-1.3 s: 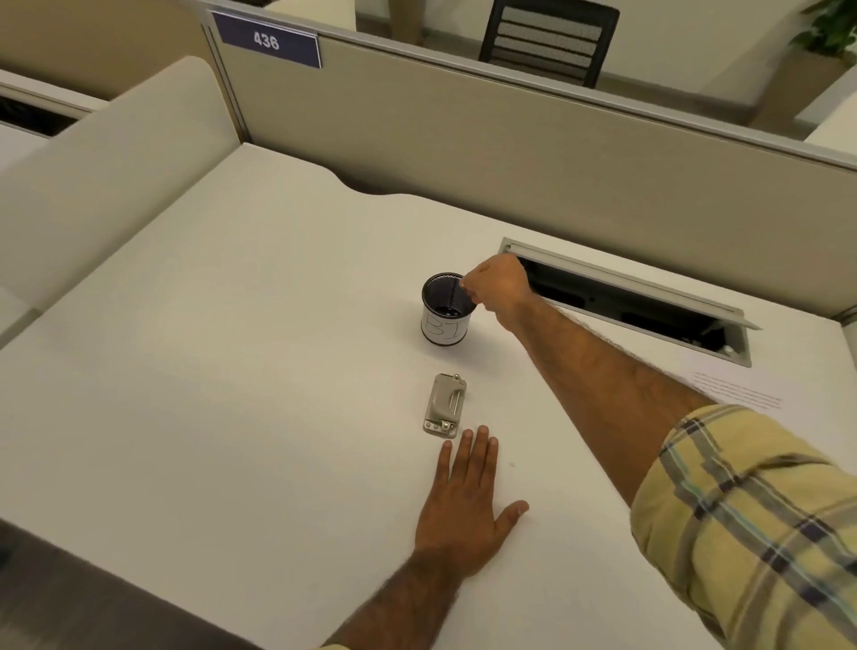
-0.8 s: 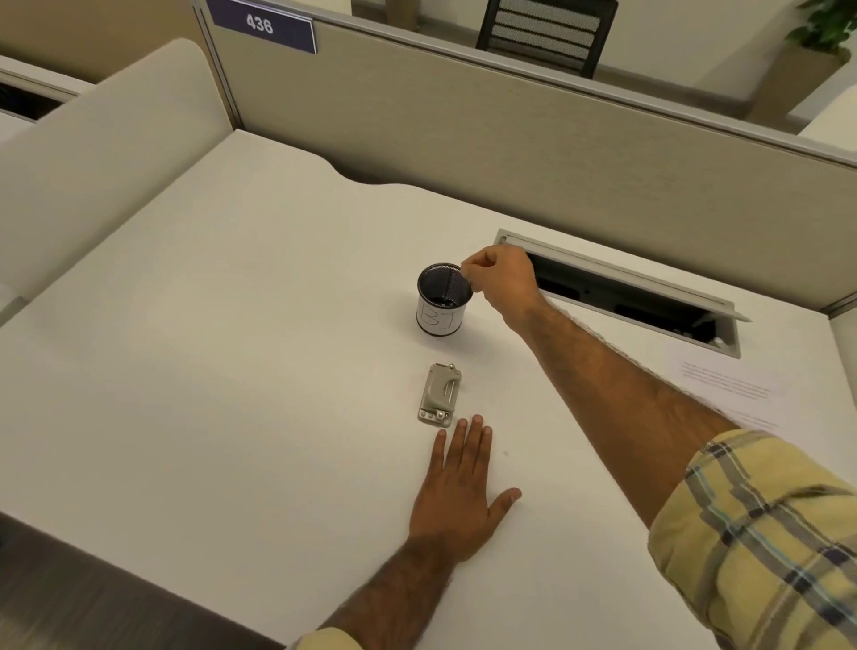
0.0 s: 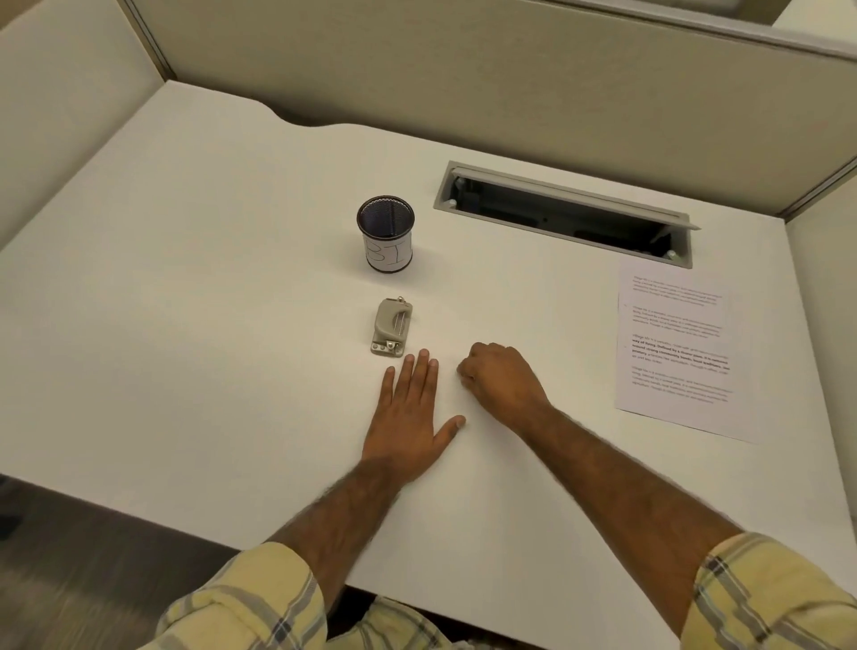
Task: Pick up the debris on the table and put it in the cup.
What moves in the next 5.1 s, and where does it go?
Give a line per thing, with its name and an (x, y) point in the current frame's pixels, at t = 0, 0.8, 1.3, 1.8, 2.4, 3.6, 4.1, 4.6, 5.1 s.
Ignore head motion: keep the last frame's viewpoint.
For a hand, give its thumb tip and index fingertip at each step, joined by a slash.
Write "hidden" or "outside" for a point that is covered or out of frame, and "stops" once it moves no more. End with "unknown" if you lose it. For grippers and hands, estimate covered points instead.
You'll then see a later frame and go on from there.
right hand: (468, 372)/(466, 376) (467, 367)/(470, 369) (422, 232)/(420, 237) (388, 202)/(383, 201) (392, 201)/(389, 197) (379, 193)/(380, 189) (477, 368)/(481, 331) (456, 390)/(457, 347) (493, 367)/(500, 343)

